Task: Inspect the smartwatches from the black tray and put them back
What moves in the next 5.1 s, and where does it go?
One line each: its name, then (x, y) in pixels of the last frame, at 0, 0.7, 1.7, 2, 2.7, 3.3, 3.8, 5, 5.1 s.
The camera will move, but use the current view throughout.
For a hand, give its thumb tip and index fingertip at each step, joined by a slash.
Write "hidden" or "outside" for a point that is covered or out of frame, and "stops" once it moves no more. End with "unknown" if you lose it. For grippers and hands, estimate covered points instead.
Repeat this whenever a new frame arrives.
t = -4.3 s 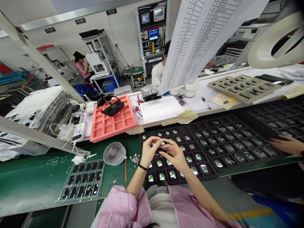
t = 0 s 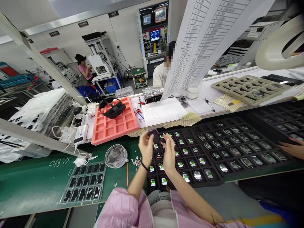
purple smartwatch with dark screen: (154, 136) (131, 125) stops
orange stick tool: (127, 174) (127, 174) (127, 178) (157, 166) (163, 135) (161, 132) (166, 137) (171, 146) (170, 148)
purple smartwatch: (146, 139) (146, 139) (146, 139) (146, 139) (146, 139) (150, 142) (150, 140) (155, 146) (155, 147)
purple smartwatch: (161, 136) (161, 136) (161, 136) (161, 136) (162, 135) (161, 136) (165, 143) (168, 148) (168, 148)
left hand: (151, 134)/(148, 130) (130, 120)/(132, 121) (128, 184)/(129, 183) (151, 171)/(153, 173) (146, 143)/(148, 136) (153, 146)/(150, 140) (150, 141)/(153, 137) (156, 144)/(156, 140) (157, 145)/(156, 140)
right hand: (170, 141)/(167, 135) (187, 154)/(184, 154) (163, 166)/(163, 167) (155, 169)/(151, 168) (161, 136)/(162, 135) (159, 132)/(159, 132) (166, 140)/(166, 138) (171, 146)/(168, 142) (171, 147)/(168, 142)

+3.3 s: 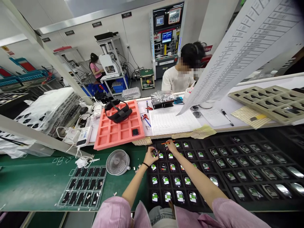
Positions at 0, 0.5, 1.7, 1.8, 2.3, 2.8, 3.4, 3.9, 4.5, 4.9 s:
orange stick tool: (168, 143) (177, 154) (189, 178) (188, 181) (191, 184) (193, 182) (195, 183) (252, 227) (203, 197) (203, 193)
purple smartwatch: (155, 153) (157, 154) (164, 166) (165, 167) (167, 169) (168, 171) (167, 175) (160, 187) (164, 166) (165, 169)
purple smartwatch: (167, 145) (173, 157) (179, 169) (179, 169) (181, 171) (181, 171) (183, 169) (202, 179) (182, 166) (182, 169)
left hand: (158, 156)/(155, 150) (156, 154)/(159, 149) (165, 163)/(164, 156) (166, 164)/(164, 156) (168, 166)/(166, 159) (168, 166)/(166, 158) (170, 184)/(165, 161) (157, 197)/(157, 165) (169, 170)/(163, 156) (165, 165)/(164, 157)
right hand: (165, 140)/(165, 141) (175, 154)/(174, 151) (184, 167)/(179, 161) (183, 169)/(179, 160) (183, 170)/(180, 162) (185, 171)/(181, 162) (183, 175)/(182, 161) (205, 191)/(195, 165) (183, 173)/(182, 160) (183, 169)/(182, 160)

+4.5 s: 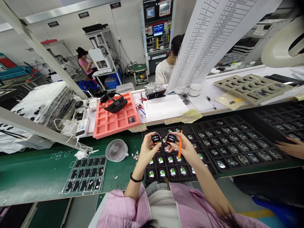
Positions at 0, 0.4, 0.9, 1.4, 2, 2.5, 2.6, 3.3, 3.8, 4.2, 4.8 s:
orange stick tool: (181, 144) (181, 144) (183, 146) (185, 147) (186, 146) (185, 145) (185, 145) (186, 145) (183, 146) (186, 145) (187, 145)
left hand: (161, 142)/(156, 134) (157, 139)/(156, 135) (157, 139)/(157, 135) (157, 139)/(157, 137) (155, 138)/(158, 137) (161, 142)/(157, 135) (159, 140)/(157, 135) (160, 140)/(158, 138) (160, 141)/(160, 138) (162, 145)/(160, 135) (160, 142)/(159, 135)
right hand: (172, 143)/(171, 134) (172, 140)/(171, 135) (174, 139)/(171, 135) (174, 139)/(172, 135) (175, 138)/(172, 136) (172, 139)/(172, 136) (172, 141)/(172, 136) (174, 137)/(173, 137) (169, 145)/(171, 137) (174, 139)/(172, 136) (175, 137)/(173, 136)

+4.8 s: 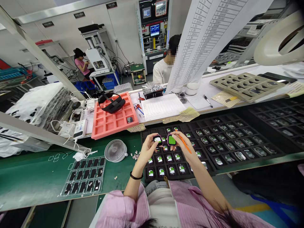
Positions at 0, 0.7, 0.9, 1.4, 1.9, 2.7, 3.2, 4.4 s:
orange stick tool: (185, 143) (176, 147) (181, 145) (184, 147) (185, 147) (205, 151) (204, 155) (190, 143)
purple smartwatch: (157, 140) (163, 145) (163, 145) (164, 145) (165, 145) (165, 144) (165, 144) (163, 142)
left hand: (158, 141)/(157, 134) (164, 148)/(170, 138) (165, 149)/(171, 138) (168, 152)/(173, 138) (168, 150)/(174, 137) (168, 150)/(171, 136) (167, 150)/(170, 135) (166, 146)/(170, 133)
right hand: (173, 135)/(171, 135) (167, 141)/(165, 135) (168, 143)/(165, 134) (170, 144)/(164, 135) (169, 144)/(165, 133) (199, 140)/(183, 147) (195, 143)/(179, 149) (179, 139)/(180, 144)

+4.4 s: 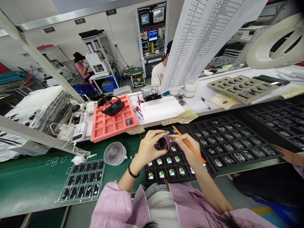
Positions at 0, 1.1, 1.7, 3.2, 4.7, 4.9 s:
orange stick tool: (189, 144) (184, 143) (181, 139) (178, 127) (200, 132) (205, 133)
purple smartwatch: (162, 144) (159, 136) (155, 136) (146, 135) stops
purple smartwatch: (168, 142) (170, 140) (168, 134) (153, 134) stops
purple smartwatch: (168, 132) (168, 132) hidden (167, 132) (176, 134) (180, 135)
purple smartwatch: (174, 130) (174, 130) hidden (175, 130) (187, 132) (192, 134)
left hand: (165, 148)/(169, 136) (164, 143)/(158, 130) (156, 138)/(151, 125) (169, 136)/(167, 129) (175, 131)/(175, 128) (182, 133)/(180, 128)
right hand: (178, 140)/(179, 145) (172, 138)/(180, 145) (166, 138)/(179, 141) (174, 127)/(174, 128) (191, 131)/(186, 127) (196, 132)/(190, 128)

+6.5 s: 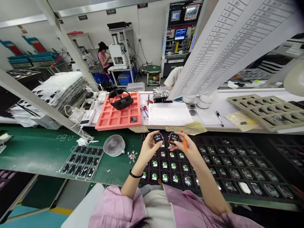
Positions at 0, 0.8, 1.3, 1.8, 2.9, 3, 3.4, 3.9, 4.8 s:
orange stick tool: (185, 142) (184, 145) (184, 145) (188, 145) (188, 146) (189, 146) stops
purple smartwatch: (158, 138) (163, 140) (162, 140) (164, 143) (164, 145) (163, 145) (163, 143) (164, 145) (163, 146)
purple smartwatch: (174, 137) (174, 142) (174, 142) (176, 142) (177, 143) (177, 144) (177, 143) (177, 144) (179, 145)
left hand: (163, 140)/(159, 131) (161, 137)/(163, 133) (160, 137)/(163, 132) (163, 141)/(166, 136) (166, 144)/(167, 139) (165, 142)/(166, 139) (166, 144)/(166, 137) (162, 140)/(166, 139) (164, 141)/(166, 141)
right hand: (175, 140)/(174, 132) (174, 144)/(174, 137) (175, 142)/(174, 136) (180, 141)/(177, 136) (177, 144)/(177, 138) (177, 143)/(177, 138) (180, 143)/(178, 136) stops

